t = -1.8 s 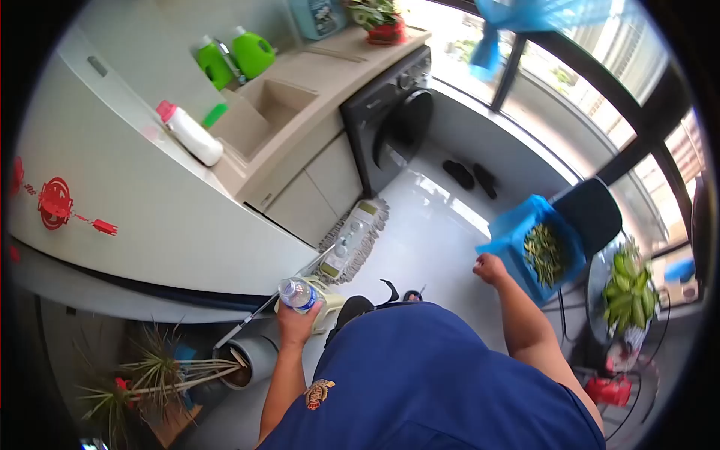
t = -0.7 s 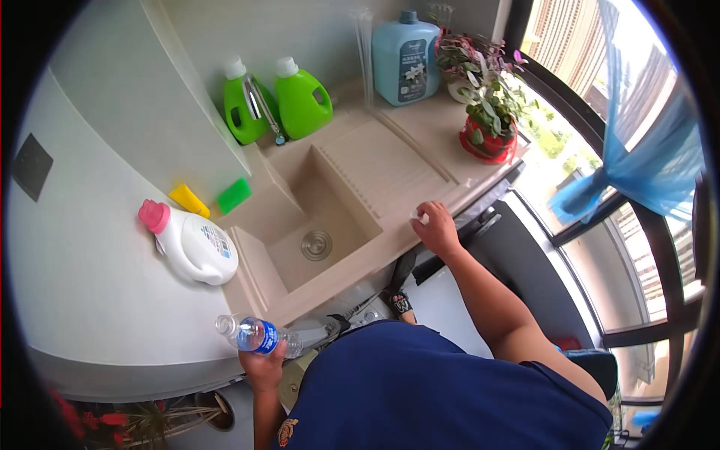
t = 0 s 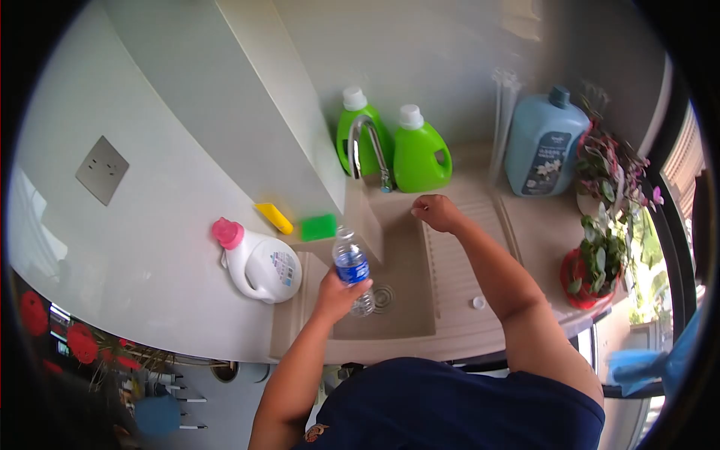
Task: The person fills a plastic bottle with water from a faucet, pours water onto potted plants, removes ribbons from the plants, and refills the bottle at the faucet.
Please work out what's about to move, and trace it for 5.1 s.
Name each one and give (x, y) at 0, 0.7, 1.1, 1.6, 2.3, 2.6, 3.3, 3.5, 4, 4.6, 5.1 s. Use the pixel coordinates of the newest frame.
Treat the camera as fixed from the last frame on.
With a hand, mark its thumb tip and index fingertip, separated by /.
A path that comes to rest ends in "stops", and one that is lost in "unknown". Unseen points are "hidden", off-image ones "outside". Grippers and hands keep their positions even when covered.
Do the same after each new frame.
clear plastic bottle with blue label: (353, 270) (365, 220) (365, 213) (365, 213) (365, 214) (366, 214) (367, 214) (366, 214) (367, 214) (368, 225) (439, 311)
chrome faucet handle: (386, 187) (382, 180) (371, 185) hidden hidden hidden (372, 184) (372, 184) (372, 184) (385, 188) (385, 188)
left hand: (368, 282)/(355, 266) (381, 229)/(367, 219) (381, 221)/(367, 213) (381, 220)/(366, 210) (382, 221)/(366, 211) (383, 220)/(367, 211) (383, 220)/(367, 212) (383, 219)/(368, 211) (383, 219)/(368, 211) (383, 235)/(370, 227) (457, 344)/(451, 304)
right hand: (413, 213)/(417, 208) (378, 179)/(380, 182) (367, 184)/(372, 186) (368, 186)/(373, 187) (364, 188)/(373, 185) (365, 189)/(373, 186) (367, 182)/(372, 185) (368, 183)/(373, 185) (367, 184)/(372, 184) (388, 196)/(388, 201) (420, 346)/(452, 298)

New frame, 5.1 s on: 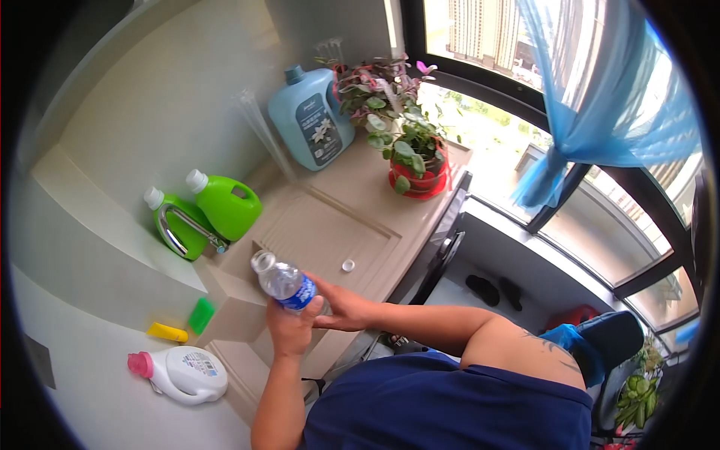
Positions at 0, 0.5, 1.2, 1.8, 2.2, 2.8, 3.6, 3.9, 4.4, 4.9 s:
clear plastic bottle with blue label: (294, 291) (469, 194) (462, 156) (465, 147) (464, 145) (462, 141) (458, 132) (452, 128) (462, 150) (254, 320)
left hand: (322, 299)/(298, 280) (334, 366)/(308, 348) (317, 375)/(300, 366) (315, 376)/(302, 366) (316, 376)/(303, 366) (316, 376)/(303, 366) (317, 375)/(303, 366) (317, 376)/(303, 366) (305, 375)/(300, 368) (266, 323)/(250, 315)
right hand: (311, 327)/(299, 275) (468, 226)/(487, 186) (480, 179)/(483, 157) (481, 165)/(486, 151) (480, 162)/(485, 148) (483, 157)/(484, 145) (483, 139)/(478, 129) (473, 126)/(471, 120) (470, 180)/(474, 161) (289, 341)/(270, 312)

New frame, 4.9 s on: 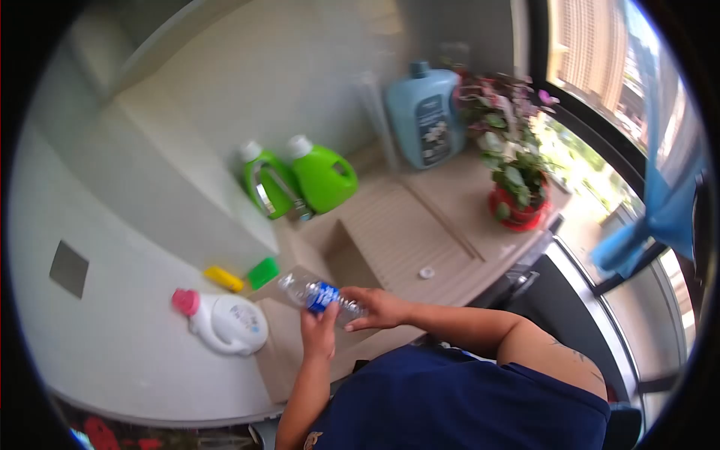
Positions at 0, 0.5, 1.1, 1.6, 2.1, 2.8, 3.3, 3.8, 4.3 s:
clear plastic bottle with blue label: (322, 298) (294, 250) (291, 243) (289, 232) (286, 232) (288, 231) (292, 237) (292, 238) (296, 246)
left hand: (334, 304)/(319, 291) (306, 254)/(290, 250) (302, 243)/(288, 241) (302, 237)/(286, 234) (299, 236)/(281, 232) (301, 236)/(281, 233) (301, 240)/(287, 232) (301, 240)/(288, 231) (304, 246)/(290, 237)
right hand: (349, 329)/(340, 295) (300, 211)/(302, 206) (296, 210)/(300, 212) (300, 210)/(301, 210) (295, 211)/(301, 213) (292, 215)/(298, 216) (292, 217)/(294, 218) (293, 217)/(293, 218) (298, 211)/(300, 213)

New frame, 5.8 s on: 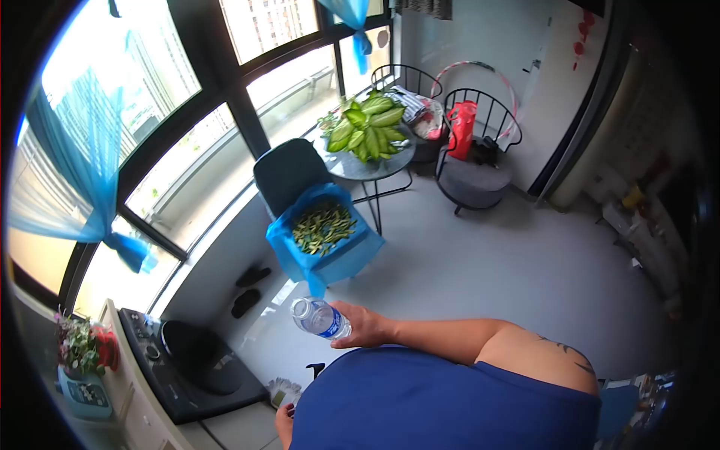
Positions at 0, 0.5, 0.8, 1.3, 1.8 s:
clear plastic bottle with blue label: (325, 321) (477, 226) (480, 188) (450, 126) (402, 81)
left hand: (295, 409)/(289, 404) (357, 361)/(350, 365) (355, 292)/(352, 300) (361, 195)/(360, 200) (371, 267)/(373, 269)
right hand: (337, 344)/(325, 310) (474, 245)/(476, 223) (473, 199)/(478, 187) (444, 135)/(449, 128) (405, 87)/(406, 78)

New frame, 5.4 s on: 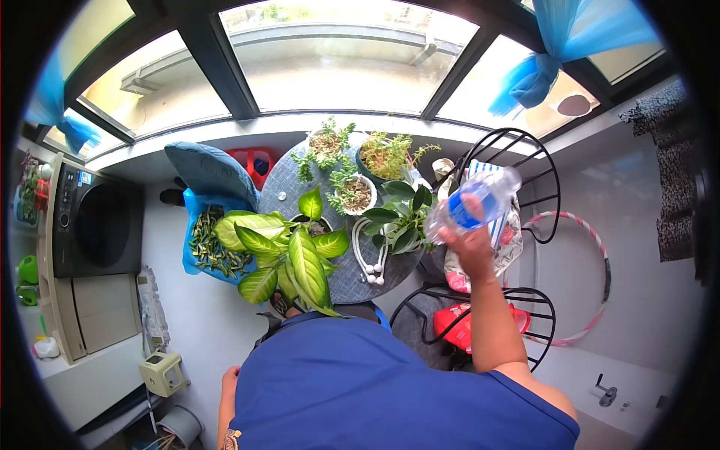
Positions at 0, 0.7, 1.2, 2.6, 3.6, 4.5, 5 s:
clear plastic bottle with blue label: (470, 207) (365, 248) (366, 243) (413, 266) (421, 264) stops
right hand: (440, 232)/(458, 198) (356, 270)/(373, 257) (357, 264)/(374, 251) (404, 289)/(421, 277) (412, 286)/(429, 280) stops

